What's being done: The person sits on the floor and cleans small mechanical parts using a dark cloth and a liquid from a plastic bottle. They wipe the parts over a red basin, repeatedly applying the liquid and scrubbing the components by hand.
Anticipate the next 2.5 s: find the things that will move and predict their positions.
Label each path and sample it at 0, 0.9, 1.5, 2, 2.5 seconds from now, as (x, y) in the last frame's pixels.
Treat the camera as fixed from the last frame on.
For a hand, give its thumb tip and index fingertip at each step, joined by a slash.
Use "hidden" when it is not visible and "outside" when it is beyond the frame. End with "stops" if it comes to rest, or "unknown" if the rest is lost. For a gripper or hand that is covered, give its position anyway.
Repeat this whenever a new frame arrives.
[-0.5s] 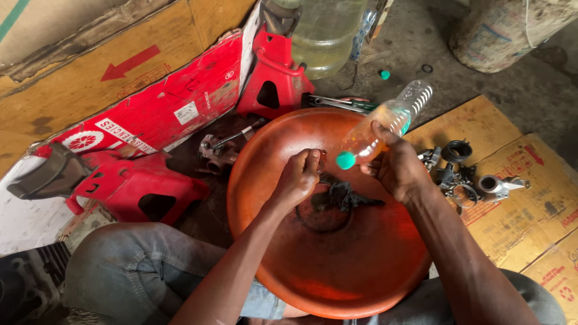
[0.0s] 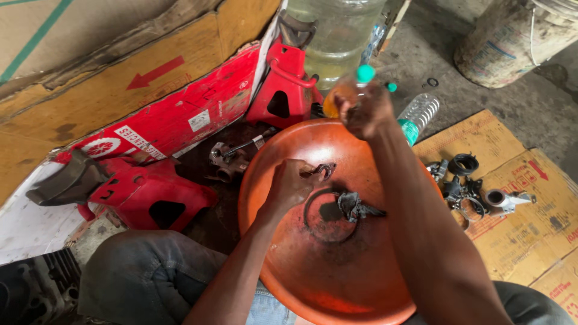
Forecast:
small plastic bottle with green cap and amber liquid: (348, 93) (328, 95) stops
small dark metal part: (321, 171) (306, 154) (342, 154) (358, 178) (404, 147)
left hand: (319, 174)/(314, 174) (304, 163)/(303, 163) (304, 159)/(302, 156) (296, 157)/(297, 160) (301, 158)/(301, 160)
right hand: (363, 81)/(342, 84) (354, 186)/(354, 181) (362, 165)/(362, 159) (361, 175)/(366, 175) (421, 158)/(408, 154)

